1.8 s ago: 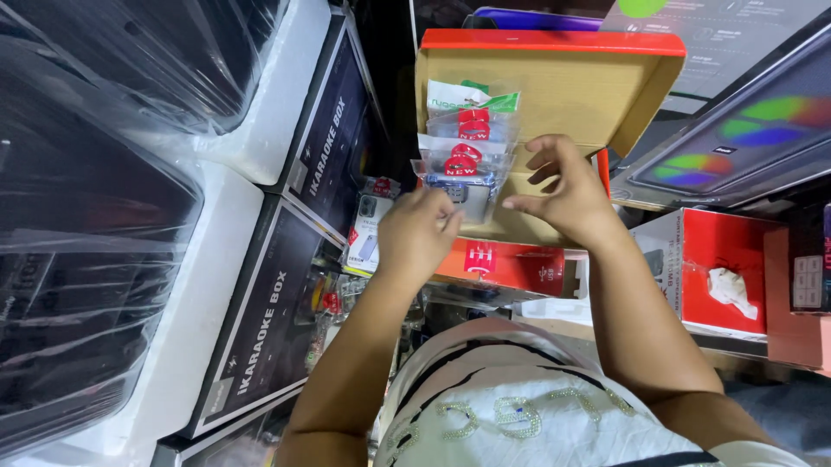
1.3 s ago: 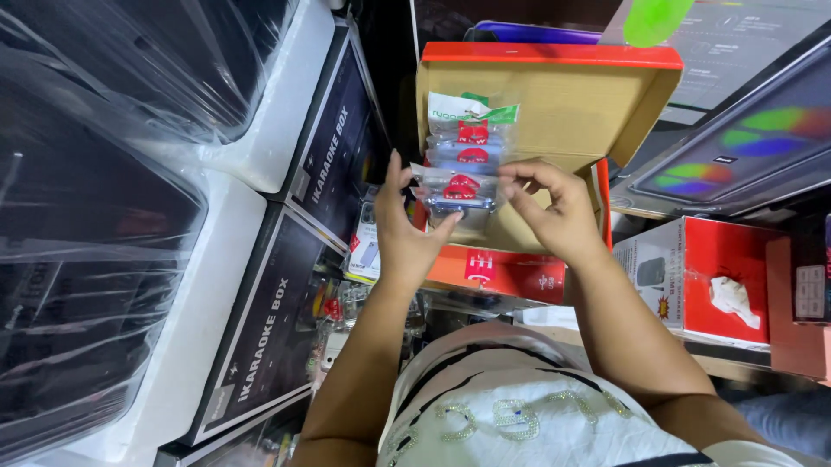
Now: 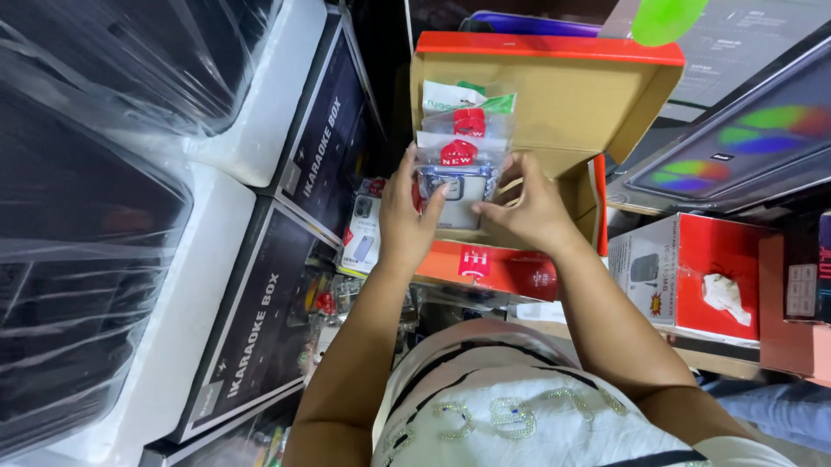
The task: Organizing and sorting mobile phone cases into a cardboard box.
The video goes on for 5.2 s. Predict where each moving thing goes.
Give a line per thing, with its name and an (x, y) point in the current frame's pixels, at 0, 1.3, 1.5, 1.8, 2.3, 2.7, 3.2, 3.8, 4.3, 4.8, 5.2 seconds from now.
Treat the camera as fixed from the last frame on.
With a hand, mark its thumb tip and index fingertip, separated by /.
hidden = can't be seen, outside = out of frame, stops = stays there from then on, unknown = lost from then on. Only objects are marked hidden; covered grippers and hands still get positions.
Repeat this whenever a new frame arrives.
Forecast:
stack of packaged phone cases: (338, 297) (338, 297) (338, 297) (338, 297) (338, 297) (338, 297) (338, 297) (338, 297) (315, 303) (312, 309) (319, 301)
clear phone case with blue trim: (454, 192) (450, 176) stops
left hand: (446, 190)/(410, 147) (402, 280)/(350, 252) (397, 323)/(360, 300) (401, 389)/(383, 367) (366, 443)/(351, 432) (346, 457)/(333, 450) (359, 404)/(351, 393) (369, 360)/(352, 332) (353, 362)/(346, 338) (343, 372)/(337, 353) (342, 379)/(335, 356)
right hand: (478, 205)/(507, 167) (464, 236)/(481, 235) (395, 309)/(405, 304) (339, 386)/(342, 377) (379, 433)/(373, 424) (379, 427)/(379, 421) (376, 390)/(376, 388) (387, 284)/(392, 300) (360, 281)/(358, 290) (356, 294)/(354, 300) (359, 296)/(363, 291)

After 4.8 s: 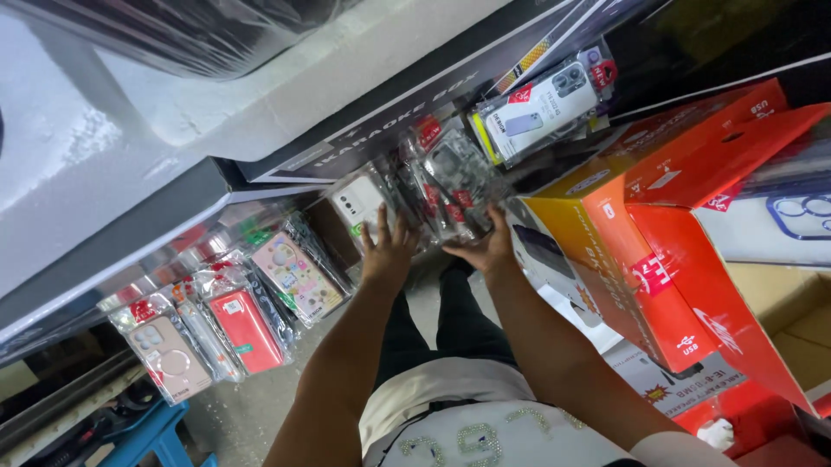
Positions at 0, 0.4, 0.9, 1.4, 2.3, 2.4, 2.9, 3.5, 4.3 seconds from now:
stack of packaged phone cases: (454, 179) (464, 176) (483, 179) (507, 213) (447, 242) (450, 242) (499, 194) (476, 191) (597, 277)
gray-green patterned phone case: hidden (464, 162) (488, 172) (516, 204) (449, 238) (454, 236) hidden hidden (544, 242)
left hand: (407, 249)/(415, 227) (404, 258)/(414, 230) (422, 270)/(416, 223) (437, 271)/(418, 222) (425, 239)/(402, 214) (435, 238)/(397, 214) (474, 232)/(452, 154) (461, 216)/(439, 148) (489, 250)/(481, 183)
right hand: (494, 202)/(475, 197) (491, 203)/(489, 196) (509, 208)/(520, 198) (544, 249)/(535, 229) (483, 265)/(478, 208) (475, 264)/(477, 209) (484, 233)/(505, 192) (486, 200)/(483, 173) (567, 266)/(559, 217)

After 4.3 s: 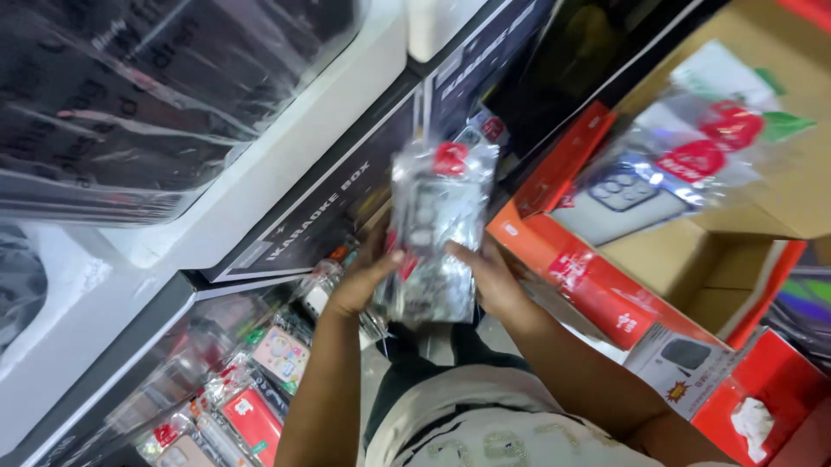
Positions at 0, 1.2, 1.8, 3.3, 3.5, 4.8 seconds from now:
stack of packaged phone cases: (438, 233) (472, 211) (487, 202) (470, 212) (478, 212) (488, 199)
gray-green patterned phone case: (439, 236) (728, 189) (619, 180) hidden (640, 179) hidden
black astronaut-print phone case: hidden (473, 210) (493, 204) (645, 194) (757, 217) (686, 185)
left hand: (399, 252)/(394, 213) (447, 227)/(460, 207) (464, 220)/(482, 208) (461, 225)/(478, 216) (461, 216)/(480, 207) (461, 225)/(481, 201)
right hand: (453, 246)/(447, 217) (679, 240)/(704, 222) (631, 225)/(646, 219) (600, 250)/(618, 221) (686, 261)/(705, 247) (643, 250)/(690, 256)

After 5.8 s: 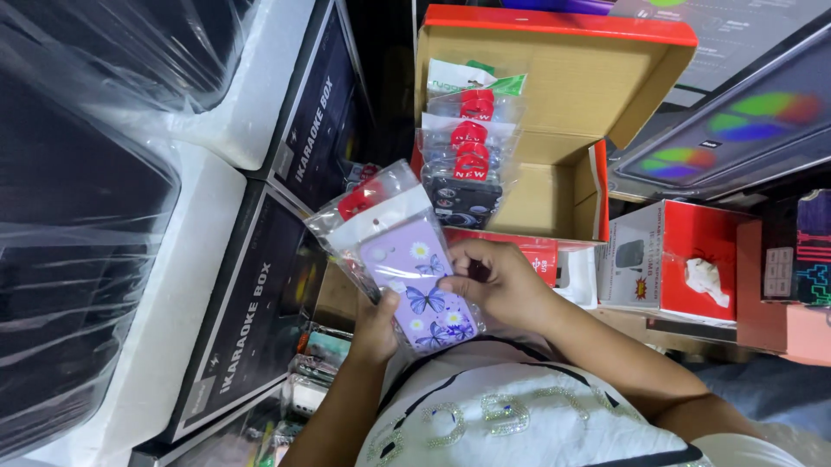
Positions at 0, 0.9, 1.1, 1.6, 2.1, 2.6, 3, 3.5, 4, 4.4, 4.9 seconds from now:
stack of packaged phone cases: (405, 262) (472, 265) (478, 264) (486, 264) (493, 263) (495, 249) stops
purple butterfly phone case: (415, 280) (565, 130) (543, 134) (551, 135) (577, 131) (570, 126) (570, 126) (570, 126) hidden hidden hidden
red, black and white graphic phone case: hidden (476, 287) (482, 285) (490, 282) (501, 279) (510, 262) (518, 251) (570, 235) (575, 133) (579, 128) (579, 127)
left hand: (396, 293)/(390, 254) (473, 303)/(466, 249) (476, 302)/(471, 252) (484, 301)/(482, 258) (493, 298)/(492, 253) (502, 278)/(500, 238) (507, 262)/(500, 227) (495, 255)/(485, 224) (484, 252)/(478, 229) stops
right hand: (443, 288)/(442, 272) (580, 155)/(590, 144) (554, 155)/(561, 144) (568, 149)/(577, 146) (594, 136)/(609, 135) (575, 168)/(593, 175) (521, 268)/(552, 239) (587, 240)/(587, 217) (572, 158)/(590, 145) (582, 148)/(616, 142) (572, 171)/(584, 174)

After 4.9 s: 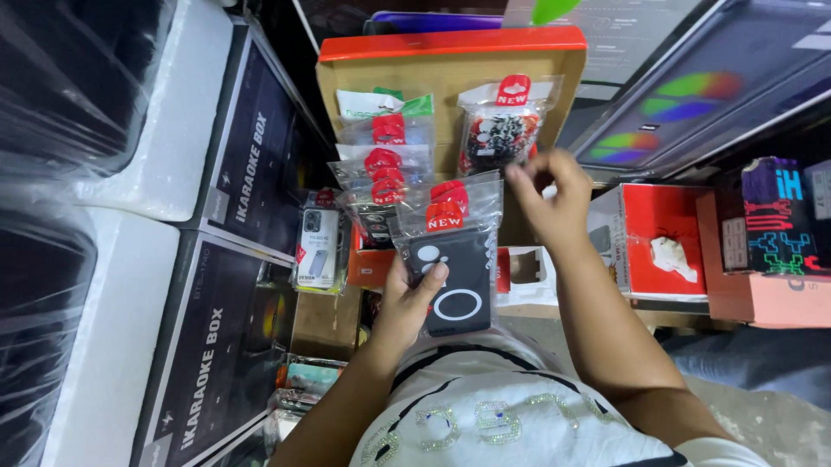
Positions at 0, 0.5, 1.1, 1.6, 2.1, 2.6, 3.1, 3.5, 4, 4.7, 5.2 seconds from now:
stack of packaged phone cases: (449, 266) (425, 261) (414, 260) (397, 254) (412, 266) (420, 267) (408, 257) (412, 262) (426, 258) (412, 234) hidden
black phone case with white ring: (451, 280) (433, 278) (422, 275) (452, 253) (502, 160) (505, 160) (505, 160) (505, 160) hidden hidden hidden
gray phone case with black geometric pattern: hidden hidden hidden (393, 257) (419, 278) (427, 281) (452, 268) (565, 153) (508, 167) hidden hidden
clear phone case with white insert: hidden hidden hidden hidden hidden hidden (396, 257) (420, 276) (436, 274) (475, 244) (517, 171)
left hand: (442, 267)/(435, 244) (440, 277)/(423, 234) (429, 271)/(412, 235) (420, 269)/(405, 232) (416, 266)/(407, 241) (428, 267)/(412, 234) (434, 276)/(414, 228) (408, 261)/(398, 233) (430, 259)/(418, 227) (440, 252)/(427, 225) (393, 254)/(389, 233)
right hand: (514, 177)/(525, 179) (469, 256)/(480, 241) (444, 283)/(461, 238) (476, 243)/(477, 202) (511, 167)/(537, 152) (513, 194)/(536, 182) (471, 256)/(473, 237) (583, 162)/(604, 152) (528, 166)/(547, 163) (502, 226)/(510, 212) (554, 161)/(562, 156)

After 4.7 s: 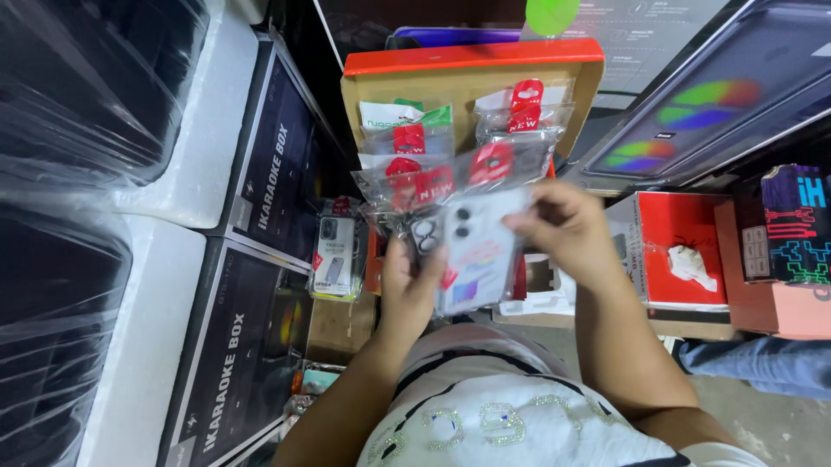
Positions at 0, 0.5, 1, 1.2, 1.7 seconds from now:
clear phone case with white insert: (480, 246) (522, 175) (512, 162) hidden hidden
black phone case with gold design: (422, 240) (430, 254) (508, 206) (514, 183) (515, 182)
left hand: (446, 254)/(433, 228) (400, 256)/(396, 235) (480, 227)/(471, 202) (499, 218)/(472, 178) (493, 202)/(458, 156)
right hand: (507, 229)/(514, 214) (559, 164)/(567, 159) (555, 204)/(564, 170) (532, 193)/(542, 180) (521, 205)/(549, 174)

